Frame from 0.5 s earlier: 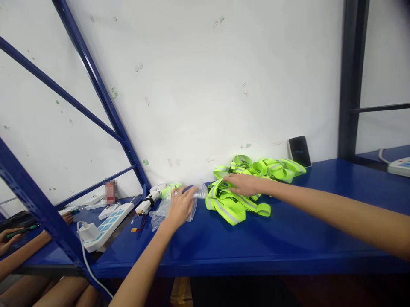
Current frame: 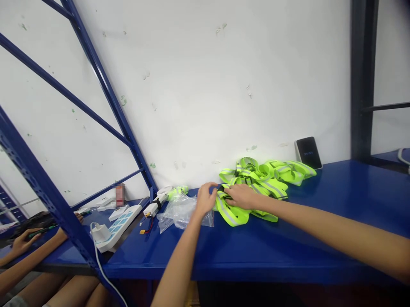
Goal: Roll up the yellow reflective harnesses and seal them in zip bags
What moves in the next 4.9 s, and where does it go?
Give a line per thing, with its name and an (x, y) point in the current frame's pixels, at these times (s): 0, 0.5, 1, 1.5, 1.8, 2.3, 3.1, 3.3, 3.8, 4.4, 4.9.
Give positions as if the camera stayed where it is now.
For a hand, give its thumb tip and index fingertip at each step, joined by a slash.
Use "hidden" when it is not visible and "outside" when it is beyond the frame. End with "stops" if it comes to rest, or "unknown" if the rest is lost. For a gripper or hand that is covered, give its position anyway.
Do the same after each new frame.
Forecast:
yellow reflective harness: (236, 206) (242, 204) (250, 210) (241, 201) (241, 205) (240, 207) (243, 203) (244, 203) (240, 201) (237, 198) (240, 205)
left hand: (214, 188)/(217, 185) (230, 193)/(223, 177) (237, 191)/(228, 179) (221, 179)/(225, 179) (216, 180)/(223, 180) (209, 183)/(218, 182) (228, 187)/(228, 180) (239, 194)/(224, 176) (238, 196)/(219, 175) (225, 185)/(211, 177) (229, 184)/(218, 175)
right hand: (228, 198)/(227, 194) (242, 181)/(242, 185) (241, 176)/(240, 185) (235, 195)/(232, 187) (234, 191)/(234, 190) (232, 198)/(233, 203) (239, 180)/(241, 171) (244, 173)/(243, 166) (238, 183)/(239, 168) (236, 201)/(229, 177) (240, 196)/(233, 181)

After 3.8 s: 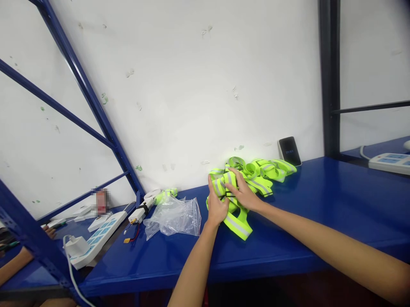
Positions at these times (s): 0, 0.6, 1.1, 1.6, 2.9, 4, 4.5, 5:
yellow reflective harness: (229, 201) (226, 199) (229, 205) (233, 201) (240, 193) hidden (242, 194) (230, 186)
left hand: (227, 196)/(209, 176) (215, 186)/(201, 178) (219, 185)/(208, 176) (224, 189)/(212, 176) (241, 199)/(217, 177) (220, 179)/(221, 171) (247, 195)/(237, 171) (239, 194)/(236, 188)
right hand: (227, 183)/(228, 169) (225, 201)/(218, 178) (230, 196)/(222, 181) (227, 184)/(224, 176) (237, 167)/(233, 176) unknown

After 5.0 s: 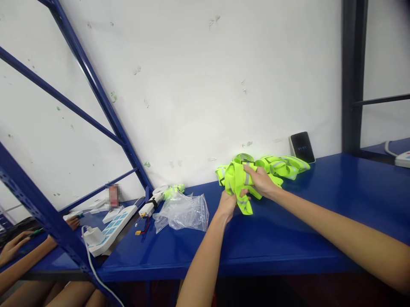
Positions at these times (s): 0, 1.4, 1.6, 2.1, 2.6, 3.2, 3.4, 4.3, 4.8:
yellow reflective harness: (238, 182) (235, 194) (237, 194) (244, 194) (242, 184) (238, 188) stops
left hand: (247, 190)/(244, 185) (249, 197)/(244, 189) (252, 197)/(246, 187) (237, 189)/(243, 184) unknown
right hand: (242, 166)/(246, 175) (239, 197)/(230, 178) (240, 206)/(231, 176) (241, 192)/(233, 178) (237, 181)/(236, 172) (234, 188)/(230, 186) (239, 196)/(235, 191) (235, 194)/(231, 191) (233, 194)/(231, 191)

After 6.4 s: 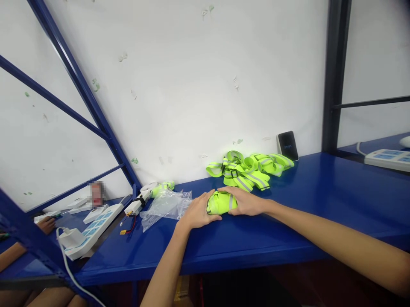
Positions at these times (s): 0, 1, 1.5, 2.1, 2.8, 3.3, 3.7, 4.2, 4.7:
yellow reflective harness: (221, 203) (224, 204) (206, 211) (213, 212) stops
clear zip bag: (200, 209) (211, 208) (213, 203) (216, 210) stops
left hand: (222, 220)/(216, 190) (234, 220)/(224, 197) (233, 195)/(221, 183) (221, 190)/(217, 197) (218, 188)/(219, 194) (216, 187)/(221, 191) (221, 190)/(224, 195) (221, 191)/(222, 192) (220, 189)/(222, 192)
right hand: (231, 214)/(217, 191) (221, 201)/(223, 193) (225, 186)/(216, 183) (221, 195)/(217, 187) (220, 197)/(221, 197) (223, 195)/(221, 192) (225, 186)/(227, 189) (223, 195)/(226, 201) (223, 196)/(224, 199)

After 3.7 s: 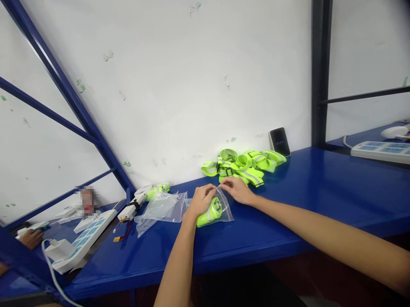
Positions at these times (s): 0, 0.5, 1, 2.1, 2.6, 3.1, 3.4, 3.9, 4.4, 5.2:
left hand: (216, 189)/(219, 194) (216, 190)/(217, 191) (215, 188)/(217, 191) (215, 188)/(217, 193) (215, 188)/(217, 192) (217, 191)/(217, 192) (214, 189)/(215, 191) stops
right hand: (219, 185)/(221, 188) (217, 194)/(221, 199) (218, 195)/(219, 197) (217, 196)/(218, 197) (217, 196)/(218, 197) (216, 193)/(217, 197) (217, 194)/(219, 199) (217, 198)/(219, 201) (215, 196)/(218, 198) (220, 202)/(221, 204)

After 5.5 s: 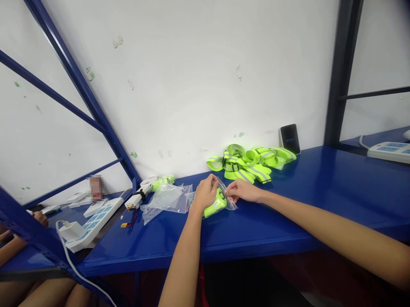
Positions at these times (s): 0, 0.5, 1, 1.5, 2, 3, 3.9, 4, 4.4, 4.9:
yellow reflective harness: (215, 203) (216, 202) (214, 203) (218, 197) (217, 198) (180, 180) stops
clear zip bag: (218, 200) (218, 199) (216, 199) (218, 194) (217, 195) (180, 180) stops
yellow reflective harness: (231, 159) (231, 159) (231, 159) (231, 159) (231, 159) (226, 158) (216, 140) (211, 135) (230, 178) (238, 197)
clear zip bag: (170, 199) (170, 199) (170, 199) (170, 199) (170, 199) (165, 202) (187, 203) (186, 203) (182, 203) (182, 203)
left hand: (217, 181)/(218, 183) (218, 181)/(218, 183) (215, 180)/(216, 181) (215, 174)/(216, 175) (226, 174)/(226, 176) (194, 196)/(198, 194) (206, 176)/(204, 179) (206, 174)/(203, 177) (212, 158)/(204, 146) (221, 176)/(219, 165)
right hand: (226, 194)/(229, 200) (225, 196)/(228, 198) (229, 199)/(228, 199) (224, 182)/(229, 189) (227, 178)/(224, 183) (212, 159)/(212, 157) (215, 125)/(212, 118) (213, 115)/(210, 106) (216, 131)/(219, 135) (239, 168)/(228, 166)

